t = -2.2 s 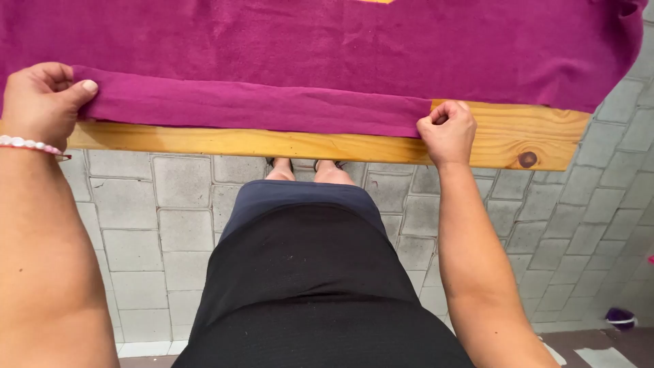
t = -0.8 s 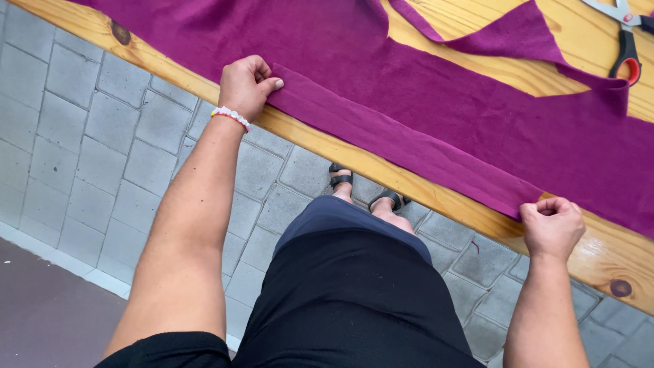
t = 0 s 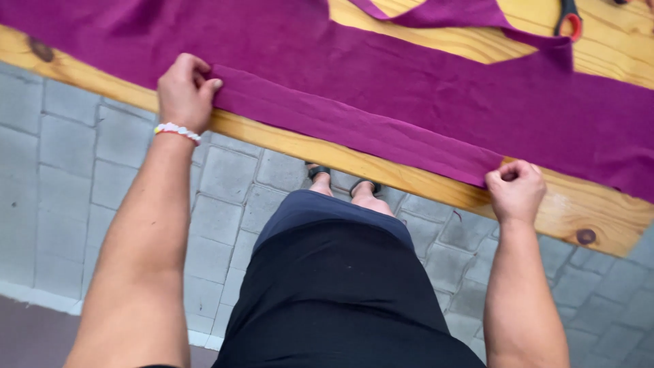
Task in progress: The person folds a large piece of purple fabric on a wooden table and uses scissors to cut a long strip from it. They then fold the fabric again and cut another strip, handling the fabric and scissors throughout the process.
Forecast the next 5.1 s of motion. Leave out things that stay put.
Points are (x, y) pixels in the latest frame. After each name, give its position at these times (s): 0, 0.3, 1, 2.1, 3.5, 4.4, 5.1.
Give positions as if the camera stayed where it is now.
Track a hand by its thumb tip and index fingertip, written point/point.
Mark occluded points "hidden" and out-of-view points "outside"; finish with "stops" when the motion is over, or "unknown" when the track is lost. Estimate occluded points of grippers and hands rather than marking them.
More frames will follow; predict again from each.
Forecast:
purple fabric strip: (353, 127) (327, 121) (342, 122) (331, 120) (385, 128) stops
black and red scissors: (569, 15) (569, 15) (569, 15) (569, 15) outside (567, 168) (540, 155)
left hand: (219, 81)/(207, 71) (220, 80)/(207, 53) (335, 167)/(344, 95) (405, 201)/(443, 134) (489, 226)/(500, 165) (508, 218)/(507, 161) (507, 223)/(512, 162)
right hand: (499, 175)/(500, 175) (509, 181)/(508, 171) (430, 194)/(489, 147) (521, 95)/(526, 80) outside (587, 199)/(583, 193) (558, 185)/(561, 175)

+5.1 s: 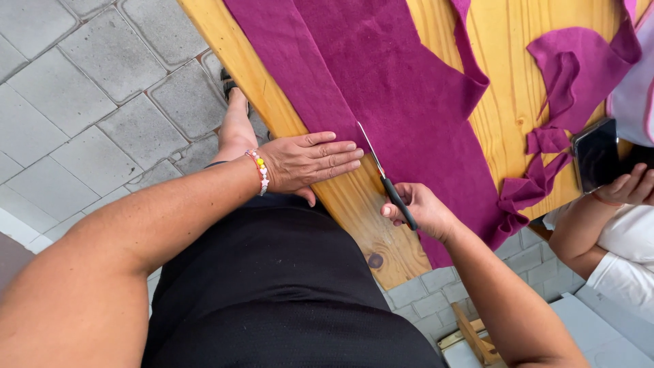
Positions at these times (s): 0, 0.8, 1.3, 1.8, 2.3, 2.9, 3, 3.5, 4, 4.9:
black and red scissors: (384, 177) (381, 168) (379, 162) (377, 155) (373, 146) (367, 135) (367, 134) (360, 123) (354, 115) (348, 107)
left hand: (316, 215)/(359, 163) (318, 213)/(359, 162) (317, 214)/(358, 162) (317, 211)/(358, 164) (318, 210)/(358, 164) (317, 208)/(356, 164) (318, 207)/(356, 164) (320, 204)/(356, 164) (326, 195)/(356, 166) (248, 135)/(298, 72)
right hand: (379, 213)/(387, 208) (375, 204)/(387, 202) (373, 199)/(387, 198) (372, 194)/(387, 191) (366, 185)/(383, 184) (360, 177)/(379, 177) (360, 176)/(380, 178) (355, 168)/(372, 170) (348, 161)/(364, 164) (342, 156)/(358, 158)

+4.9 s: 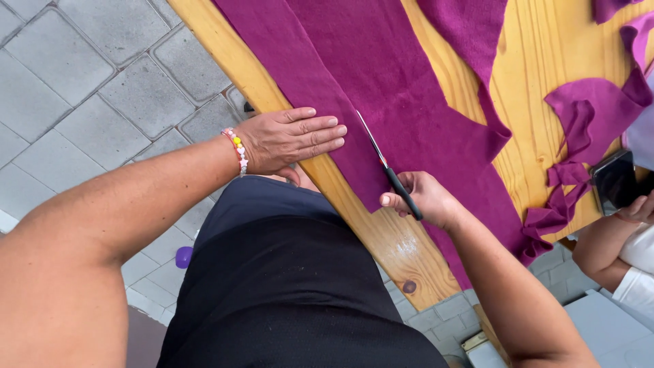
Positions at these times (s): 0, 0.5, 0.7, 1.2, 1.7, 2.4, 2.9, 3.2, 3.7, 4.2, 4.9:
black and red scissors: (386, 167) (384, 160) (383, 157) (380, 149) (376, 141) (371, 133) (365, 124) (360, 119) (354, 110) (350, 108) (344, 95)
left hand: (300, 195)/(343, 142) (302, 193)/(342, 142) (303, 192)/(342, 142) (302, 191)/(341, 141) (301, 188)/(339, 141) (301, 189)/(339, 140) (300, 189)/(339, 139) (299, 188)/(338, 139) (295, 189)/(336, 138) (245, 140)/(294, 69) (243, 139)/(293, 69)
right hand: (378, 202)/(391, 201) (375, 195)/(391, 198) (374, 193)/(388, 193) (369, 186)/(385, 186) (367, 180)/(383, 179) (361, 173)/(380, 173) (357, 165)/(375, 164) (350, 162)/(368, 161) (345, 154)/(362, 154) (340, 149)/(359, 153) (332, 139)/(351, 139)

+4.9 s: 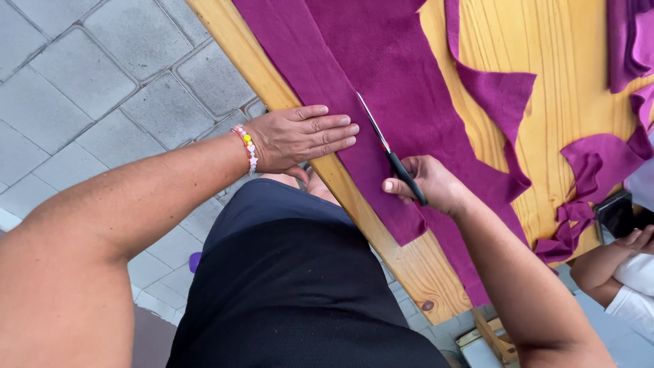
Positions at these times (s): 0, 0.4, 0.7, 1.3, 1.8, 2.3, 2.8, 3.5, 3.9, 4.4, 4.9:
black and red scissors: (389, 151) (386, 145) (382, 138) (378, 128) (377, 130) (367, 128) (364, 123) (354, 110) (352, 106) (348, 98) (341, 91)
left hand: (306, 196)/(354, 139) (306, 195)/(352, 139) (308, 192)/(353, 139) (309, 194)/(354, 141) (309, 195)/(355, 139) (250, 147)/(316, 91) (254, 143)/(315, 91) stops
right hand: (378, 190)/(393, 189) (377, 183)/(395, 186) (373, 178)/(389, 177) (368, 168)/(385, 168) (369, 169)/(386, 170) (362, 167)/(381, 166) (357, 164)/(379, 161) (346, 151)/(369, 151) (343, 148)/(365, 148) (341, 141)/(367, 138) (333, 132)/(357, 132)

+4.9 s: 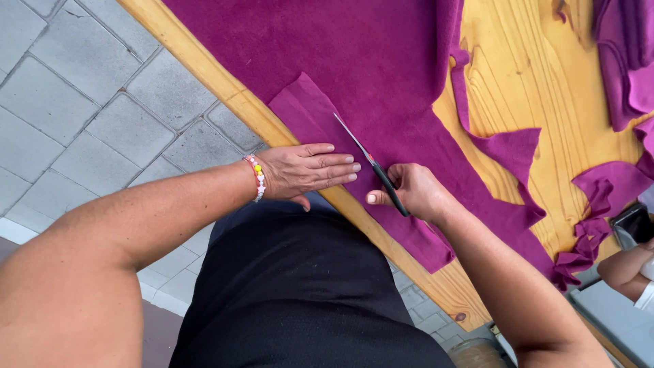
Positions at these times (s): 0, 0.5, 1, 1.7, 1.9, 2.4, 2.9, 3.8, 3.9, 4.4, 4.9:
black and red scissors: (372, 163) (367, 155) (361, 149) (352, 136) (352, 134) (345, 126) (338, 119) (328, 110) (327, 111) (523, 182) (558, 156)
left hand: (310, 219)/(354, 176) (309, 219)/(353, 176) (287, 208)/(330, 151) (272, 181)/(313, 121) (273, 181)/(313, 121) (273, 181)/(313, 121) (275, 180)/(313, 122) (274, 182)/(314, 123) (275, 182)/(314, 123) (286, 180)/(314, 119) (286, 96)/(271, 91)
right hand: (369, 199)/(388, 194) (365, 191)/(385, 188) (361, 189)/(380, 185) (352, 180)/(374, 176) (353, 176)/(378, 174) (347, 172)/(371, 169) (343, 166)/(368, 164) (332, 156)/(362, 156) (333, 156)/(361, 156) (483, 207)/(504, 201) (526, 175)/(562, 174)

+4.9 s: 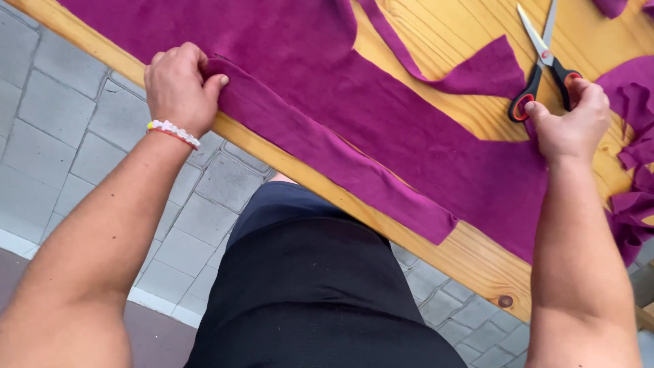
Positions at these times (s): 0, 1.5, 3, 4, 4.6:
large purple fabric: (322, 77) (322, 77) (322, 77) (328, 77) (406, 139)
purple fabric strip: (322, 151) (342, 145) (345, 130) hidden hidden
black and red scissors: (546, 58) (502, 85) stops
left hand: (223, 76)/(204, 72) (339, 130)/(344, 117) (354, 110)/(358, 108) (284, 102)/(262, 24) (362, 170)/(373, 115)
right hand: (528, 101)/(571, 85) (364, 152)/(351, 142) (334, 156)/(346, 140) (521, 222)/(523, 228) (582, 263)/(587, 268)

